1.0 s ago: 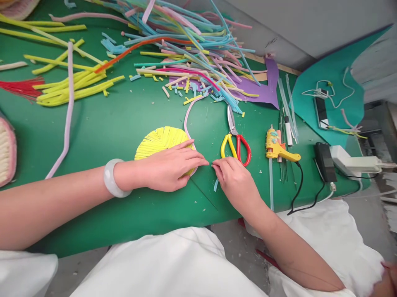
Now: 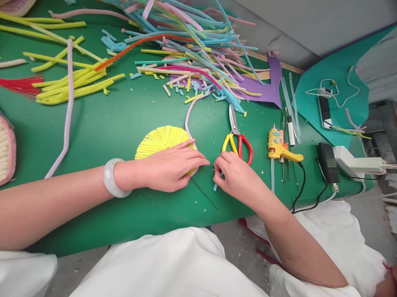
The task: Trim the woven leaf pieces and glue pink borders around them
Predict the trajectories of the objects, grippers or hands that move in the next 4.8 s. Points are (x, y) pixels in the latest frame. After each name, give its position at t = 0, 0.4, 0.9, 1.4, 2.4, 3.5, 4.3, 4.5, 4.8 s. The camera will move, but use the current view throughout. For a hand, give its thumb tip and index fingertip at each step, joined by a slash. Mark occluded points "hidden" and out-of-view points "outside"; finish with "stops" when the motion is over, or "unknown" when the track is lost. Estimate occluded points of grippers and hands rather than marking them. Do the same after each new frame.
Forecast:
right hand: (219, 168)/(216, 174) (218, 168)/(214, 167) (226, 164)/(220, 164) (232, 169)/(231, 172) (237, 243)/(226, 234) (208, 210)/(207, 215) (207, 212)/(206, 218) (208, 213)/(207, 211) (209, 211)/(206, 216)

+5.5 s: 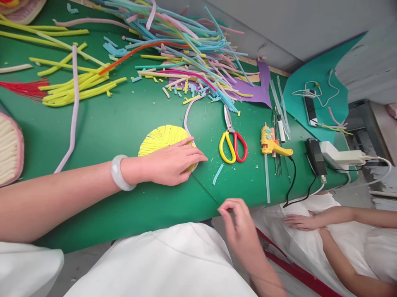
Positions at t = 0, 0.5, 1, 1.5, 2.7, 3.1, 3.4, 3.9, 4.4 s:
left hand: (191, 168)/(207, 164) (190, 168)/(207, 164) (191, 168)/(207, 165) (191, 168)/(204, 165) (190, 167)/(208, 162) (191, 167)/(212, 161) (189, 169)/(212, 161) (175, 117)/(180, 111) (154, 137)/(154, 119)
right hand: (224, 207)/(221, 211) (250, 189)/(245, 183) (225, 141)/(220, 141) (216, 126)/(212, 126) (209, 159)/(206, 162) (203, 172)/(200, 179) (203, 174)/(201, 180) (208, 178)/(206, 190) (186, 178)/(187, 180)

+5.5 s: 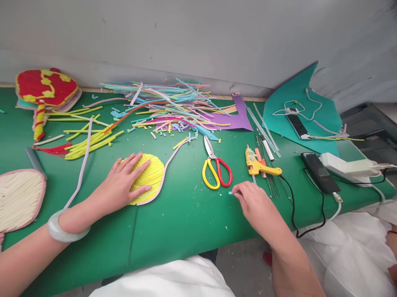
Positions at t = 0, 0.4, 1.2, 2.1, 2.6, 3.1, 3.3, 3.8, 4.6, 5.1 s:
yellow woven leaf: (143, 178) (146, 191) (149, 197) stops
pink pipe cleaner border: (166, 166) (171, 185) (174, 195) (177, 191) stops
yellow hot glue gun: (255, 164) (254, 164) (297, 170) (198, 191) (198, 191) (200, 193) (200, 195) (202, 199) (204, 205) (203, 206)
short translucent blue glue stick piece: (233, 193) (241, 184) stops
left hand: (149, 186)/(149, 162) (148, 203)/(156, 174) (152, 213)/(165, 185) (156, 219)/(166, 186) stops
right hand: (236, 191)/(233, 194) (265, 171)/(261, 161) (284, 174)/(279, 176) (189, 187)/(184, 208) (189, 188)/(186, 211) (191, 190)/(190, 218) (191, 192)/(190, 221) (193, 197)/(193, 226) (193, 204)/(199, 232) (190, 208)/(198, 231)

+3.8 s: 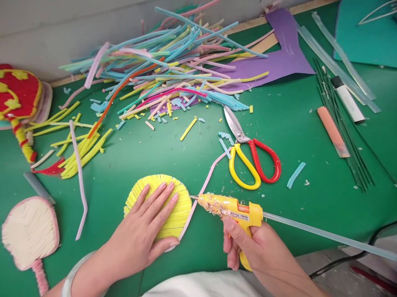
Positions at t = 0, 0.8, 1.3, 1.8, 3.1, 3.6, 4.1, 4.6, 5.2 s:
yellow hot glue gun: (236, 212) (239, 220) (239, 222) (247, 221) (201, 172) (206, 174) (211, 176) (219, 181) (220, 184)
right hand: (221, 214)/(228, 250) (223, 222)/(239, 261) (220, 228)/(236, 259) (228, 226)/(244, 262) (193, 182)/(212, 212) (199, 182)/(217, 215) (201, 184)/(220, 215) (207, 189)/(228, 224) (209, 192)/(233, 229)

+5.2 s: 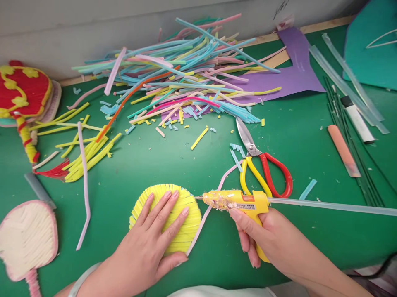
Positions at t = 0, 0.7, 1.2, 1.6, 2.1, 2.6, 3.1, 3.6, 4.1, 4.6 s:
yellow hot glue gun: (241, 203) (235, 198) (234, 198) (235, 198) (264, 204) (376, 147) (340, 146) stops
right hand: (223, 207)/(248, 248) (217, 202)/(239, 240) (216, 204)/(239, 237) (217, 204)/(237, 235) (244, 209)/(239, 230) outside/(334, 162) (374, 158)/(377, 167) (208, 196)/(213, 208) (198, 200)/(213, 214) (204, 194)/(208, 199)

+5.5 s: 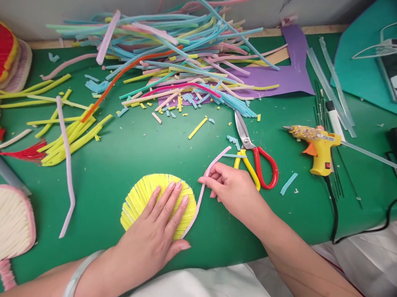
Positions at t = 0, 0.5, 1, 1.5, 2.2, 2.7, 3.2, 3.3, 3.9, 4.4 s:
pink pipe cleaner border: (201, 196) (200, 194) (199, 194) (197, 197) (197, 198) (197, 196) (194, 194) stops
left hand: (191, 243)/(190, 200) (191, 243)/(189, 200) (191, 244)/(190, 201) (149, 225)/(184, 195) (183, 269)/(184, 195) (181, 264)/(188, 199) (180, 267)/(191, 202) (180, 268)/(192, 205) (178, 266)/(198, 216) (177, 267)/(195, 213)
right hand: (199, 178)/(206, 185) (198, 178)/(207, 184) (197, 176)/(206, 182) (196, 176)/(205, 182) (196, 175)/(205, 181) (194, 174)/(203, 180) (189, 173)/(198, 179) (189, 173)/(198, 178) (185, 173)/(190, 176) (182, 172)/(187, 176)

